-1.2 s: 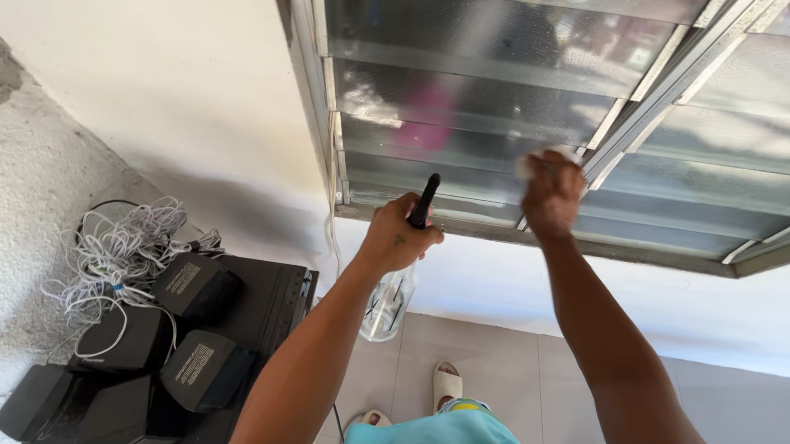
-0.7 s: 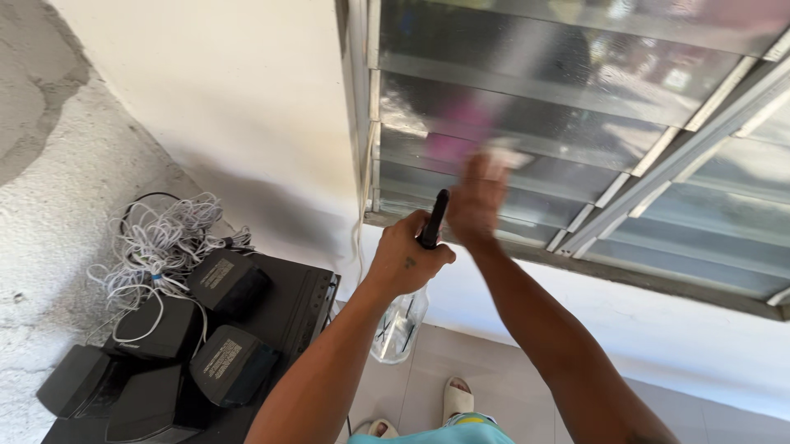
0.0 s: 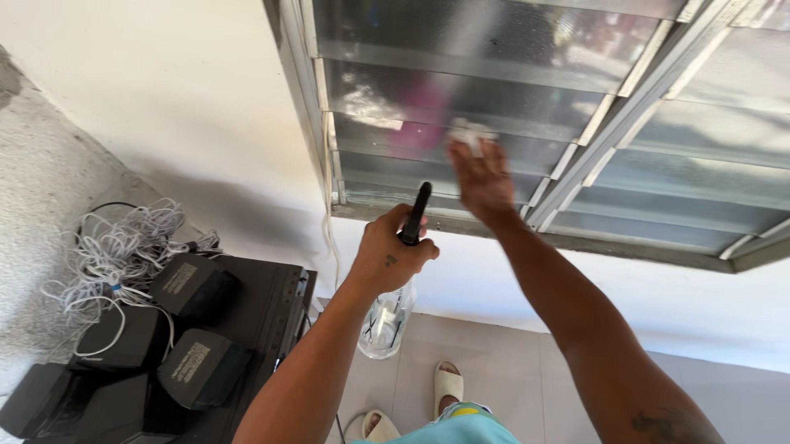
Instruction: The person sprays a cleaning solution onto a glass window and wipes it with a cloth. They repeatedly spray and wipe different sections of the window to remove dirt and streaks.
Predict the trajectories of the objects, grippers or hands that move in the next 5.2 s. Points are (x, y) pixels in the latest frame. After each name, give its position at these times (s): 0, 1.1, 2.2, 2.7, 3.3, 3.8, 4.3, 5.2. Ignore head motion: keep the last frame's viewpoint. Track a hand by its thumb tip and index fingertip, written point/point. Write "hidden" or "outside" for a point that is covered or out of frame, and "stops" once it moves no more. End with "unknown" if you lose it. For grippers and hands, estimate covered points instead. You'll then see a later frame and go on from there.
clear spray bottle with black nozzle: (395, 284) (351, 285) (442, 236) (376, 274) (421, 268) (441, 206) (384, 245) (458, 209)
white wiping cloth: (472, 138) (372, 82) (646, 87) (417, 45) (518, 51) outside outside (708, 1)
left hand: (435, 247)/(423, 229) (387, 238)/(368, 222) (487, 186)/(471, 176) (418, 221)/(400, 204) (466, 225)/(451, 196) (498, 151)/(475, 142) (430, 179)/(411, 165) (530, 142)/(510, 120)
right hand: (478, 172)/(452, 142) (338, 134)/(346, 87) (639, 123)/(634, 90) (367, 94)/(392, 36) (479, 99)/(490, 49) (695, 48)/outside (366, 6)/outside (682, 43)/outside

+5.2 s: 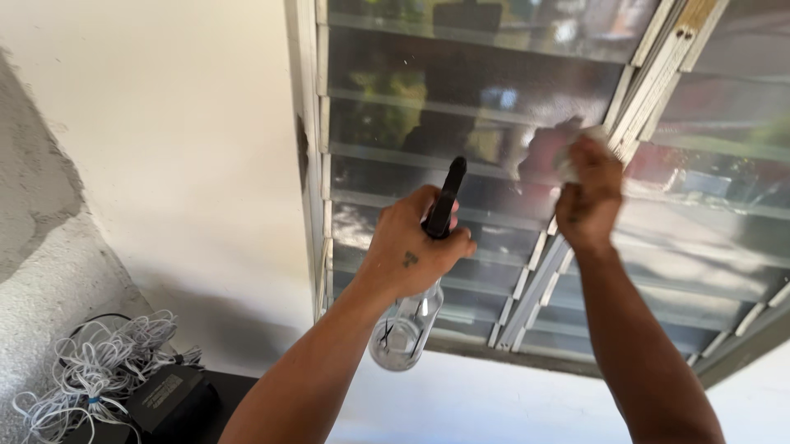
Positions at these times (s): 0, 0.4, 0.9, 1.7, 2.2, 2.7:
clear spray bottle with black nozzle: (417, 284) (395, 270) (359, 272) (415, 237) (378, 252) (418, 281)
white wiping cloth: (585, 153) (543, 94) (352, 75) (650, 21) outside (651, 11)
left hand: (464, 233)/(451, 219) (438, 215)/(415, 210) (393, 219)/(384, 208) (463, 176)/(449, 172) (420, 192)/(409, 177) (471, 227)/(461, 210)
right hand: (578, 177)/(567, 148) (473, 105)/(529, 70) (336, 137)/(325, 95) (594, 42)/outside (288, 53)/outside (563, 61)/(607, 2)

